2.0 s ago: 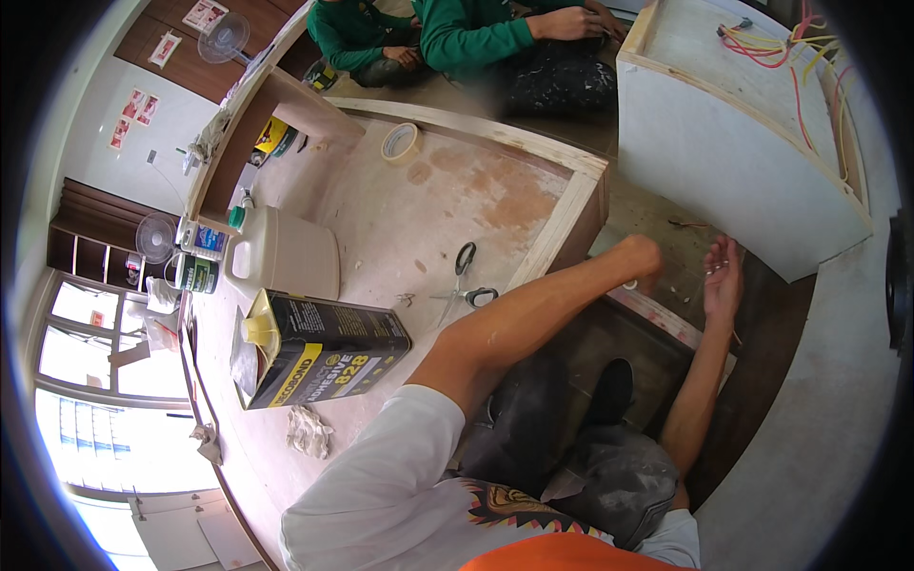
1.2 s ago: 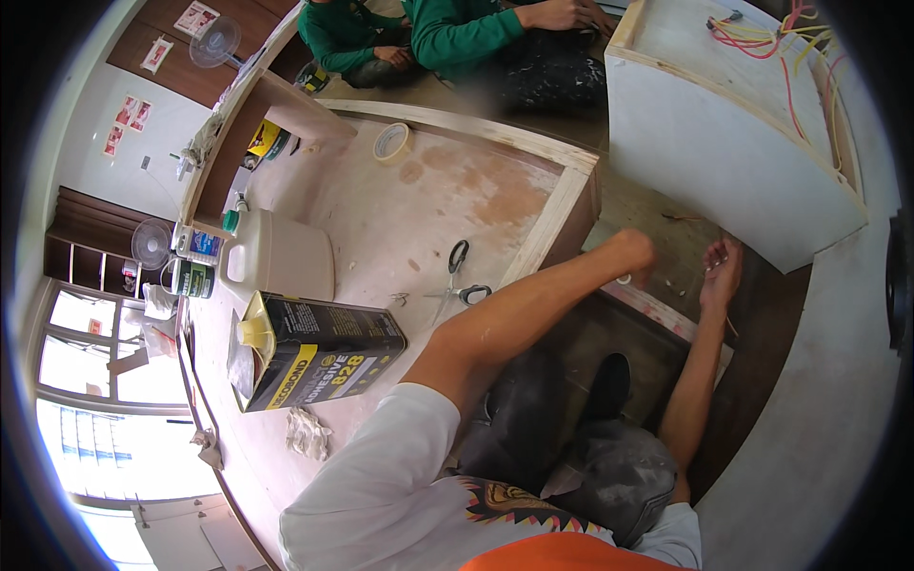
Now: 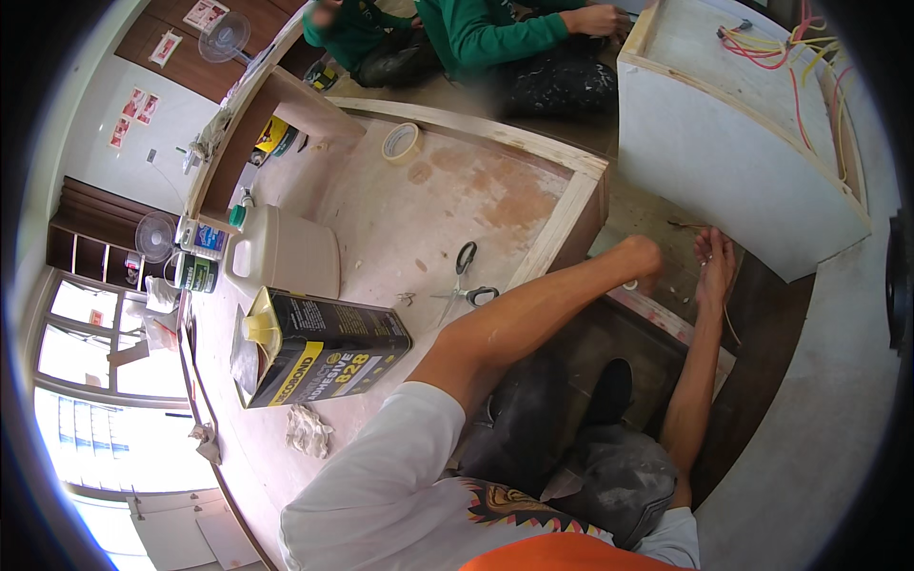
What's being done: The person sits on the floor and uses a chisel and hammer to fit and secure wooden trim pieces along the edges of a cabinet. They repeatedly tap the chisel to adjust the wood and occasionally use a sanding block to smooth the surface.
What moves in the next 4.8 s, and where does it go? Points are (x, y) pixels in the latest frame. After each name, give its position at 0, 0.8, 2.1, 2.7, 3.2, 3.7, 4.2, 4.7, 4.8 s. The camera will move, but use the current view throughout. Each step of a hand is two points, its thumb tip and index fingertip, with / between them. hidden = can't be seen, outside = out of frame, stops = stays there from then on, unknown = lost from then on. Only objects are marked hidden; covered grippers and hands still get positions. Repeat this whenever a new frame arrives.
right hand: (715, 229)/(712, 227) (717, 238)/(711, 240) (707, 225)/(702, 224) (709, 225)/(705, 227) (698, 252)/(687, 256) (686, 257)/(692, 240) (684, 255)/(687, 241) (685, 249)/(676, 259) (687, 248)/(679, 256)

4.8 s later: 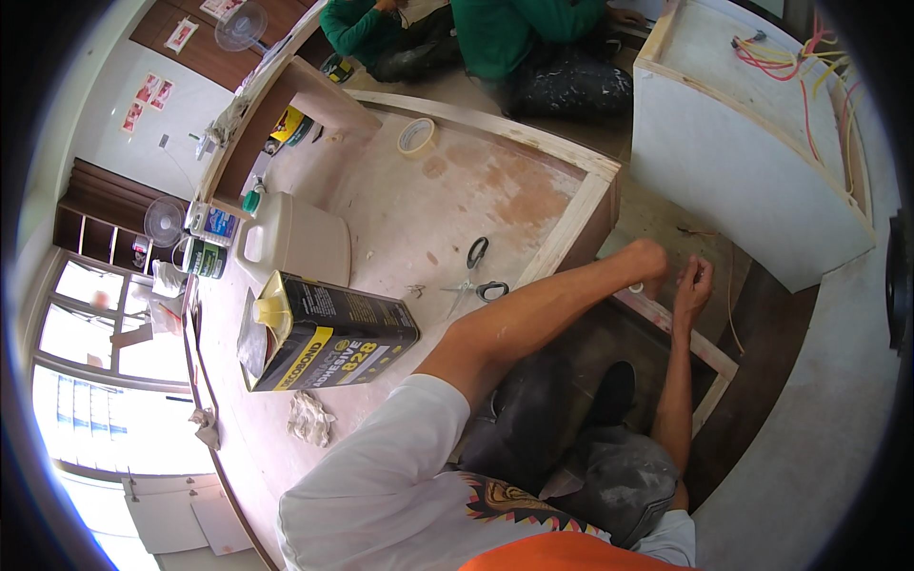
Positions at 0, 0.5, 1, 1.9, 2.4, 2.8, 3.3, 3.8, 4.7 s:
flat metal file with pale wooden handle: (638, 285) (638, 286) (636, 285) (637, 286) (640, 285) (631, 279) (688, 293) (725, 348) (752, 348)
left hand: (643, 298)/(639, 283) (644, 301)/(641, 284) (642, 298)/(640, 283) (642, 300)/(639, 283) (645, 299)/(641, 283) (645, 295)/(642, 276) (682, 306)/(674, 293) (688, 342)/(698, 315) (766, 324)/(760, 337)
right hand: (693, 257)/(686, 264) (693, 257)/(689, 265) (692, 257)/(685, 272) (690, 256)/(682, 269) (690, 257)/(688, 262) (689, 260)/(683, 265) (695, 297)/(673, 305) (739, 323)/(727, 314) (765, 339)/(767, 320)

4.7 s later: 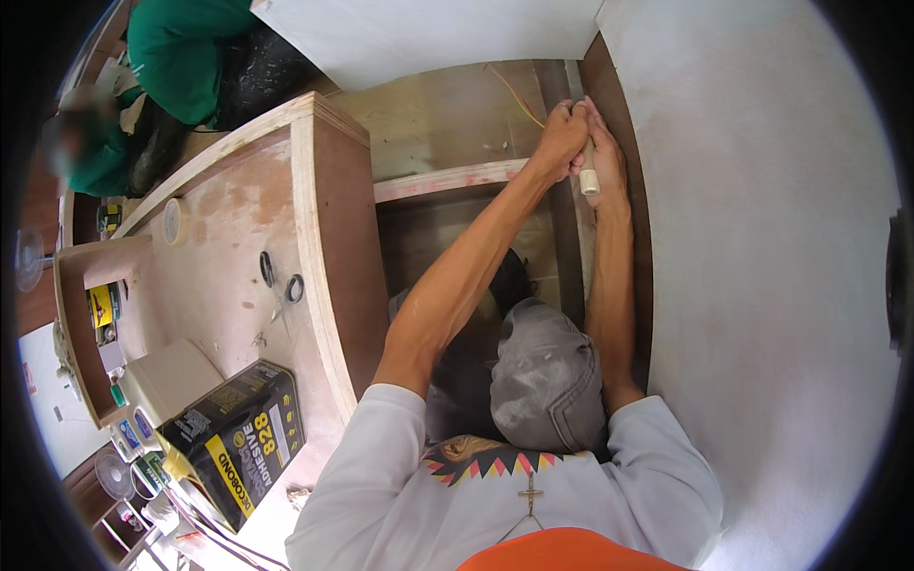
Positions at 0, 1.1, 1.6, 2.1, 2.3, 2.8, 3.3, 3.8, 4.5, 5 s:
flat metal file with pale wooden handle: (583, 131) (560, 117) (551, 113) (561, 109) (540, 99) (529, 100) (538, 116) (549, 145) (564, 118) (549, 110)
left hand: (577, 102)/(583, 117) (563, 100)/(564, 106) (550, 93)/(555, 96) (545, 87)/(548, 81) (544, 78)/(546, 83) (528, 78)/(531, 90) (532, 96)/(530, 96) (527, 74)/(520, 59) (568, 96)/(562, 90) (541, 83)/(542, 78)
right hand: (587, 114)/(578, 99) (571, 106)/(562, 90) (562, 108)/(556, 90) (554, 96)/(550, 81) (551, 86)/(551, 75) (533, 86)/(538, 73) (536, 102)/(540, 89) (544, 133)/(554, 122) (570, 108)/(562, 95) (542, 85)/(533, 74)

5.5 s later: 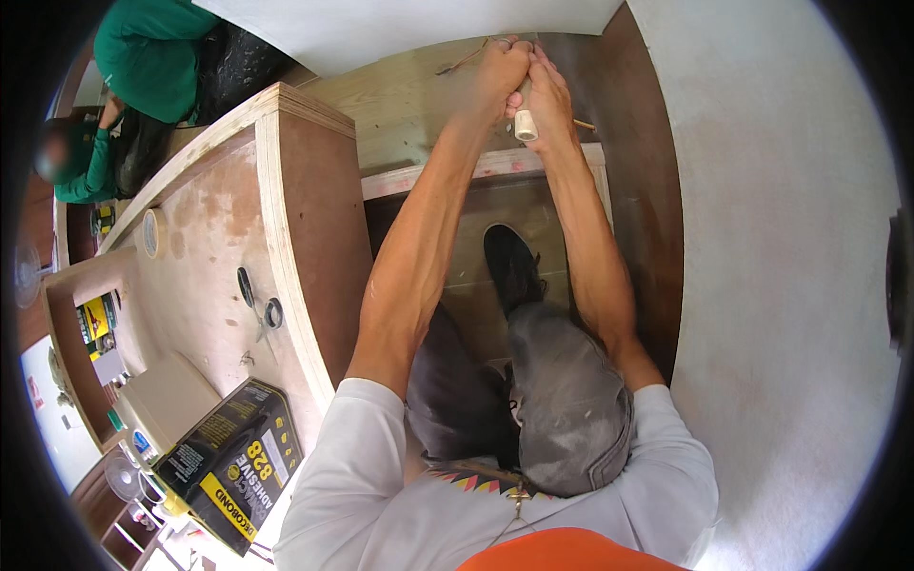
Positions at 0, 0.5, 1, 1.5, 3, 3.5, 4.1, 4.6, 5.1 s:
flat metal file with pale wooden handle: (527, 79) (525, 100) (549, 116) (547, 104) (556, 146) (555, 137) (583, 107) (500, 159) (547, 207)
left hand: (519, 47)/(526, 58) (523, 69)/(518, 59) (535, 48)/(529, 33) (498, 39)/(498, 41) (569, 45)/(563, 29) (564, 56)/(562, 38) (586, 84)/(590, 87) (465, 196)/(479, 186) (497, 142)/(503, 126)
right hand: (523, 67)/(521, 50) (527, 82)/(533, 72) (547, 100)/(551, 87) (540, 103)/(552, 86) (545, 112)/(545, 101) (552, 109)/(549, 99) (586, 101)/(570, 96) (508, 151)/(493, 152) (562, 211)/(552, 187)

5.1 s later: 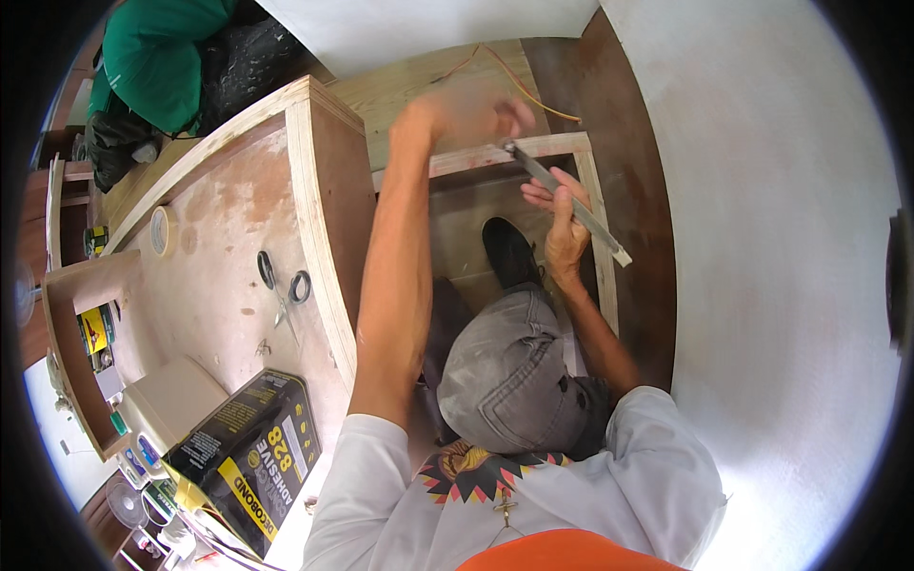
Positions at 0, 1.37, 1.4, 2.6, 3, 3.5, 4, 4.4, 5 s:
flat metal file with pale wooden handle: (551, 186) (599, 132) (600, 137) (573, 135) (479, 99) (424, 85) (402, 91) (400, 83) (399, 82)
left hand: (505, 128)/(509, 116) (387, 92)/(391, 89) (385, 93)/(390, 90) (449, 103)/(456, 80) (497, 115)/(490, 108) (464, 65)/(461, 71) (448, 64)/(443, 70) (437, 59)/(434, 68) (436, 58)/(430, 70)
right hand: (564, 188)/(554, 169) (614, 148)/(607, 129) (615, 152)/(608, 131) (587, 139)/(568, 125) (518, 111)/(504, 84) (550, 41)/(544, 40) (537, 43)/(538, 43) (501, 41)/(503, 38) (496, 41)/(496, 43)

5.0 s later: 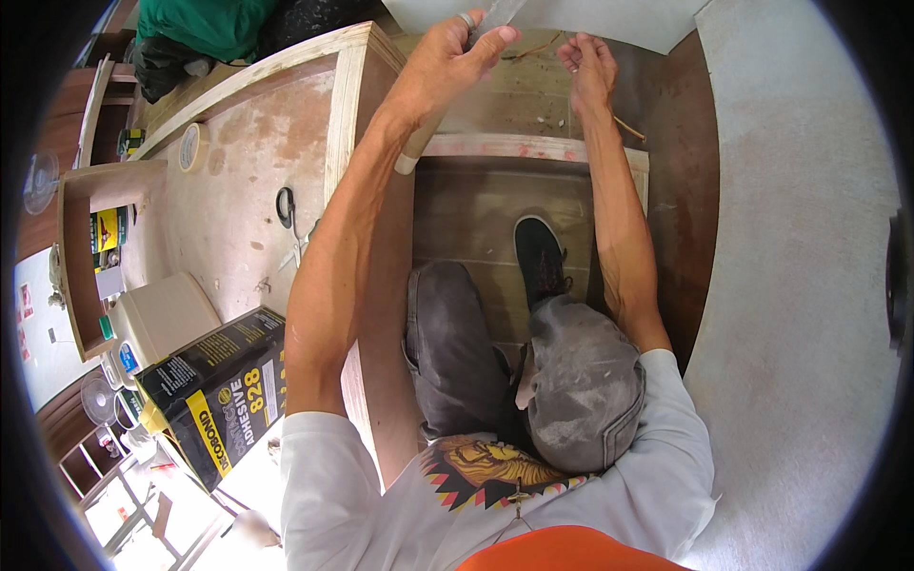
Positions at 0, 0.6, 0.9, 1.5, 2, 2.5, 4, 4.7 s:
right hand: (579, 36)/(579, 38) (581, 44)/(579, 43) (584, 43)/(578, 37) (580, 36)/(580, 40) (569, 40)/(565, 30) (564, 42)/(560, 33) (563, 34)/(562, 35) (545, 32)/(543, 35)

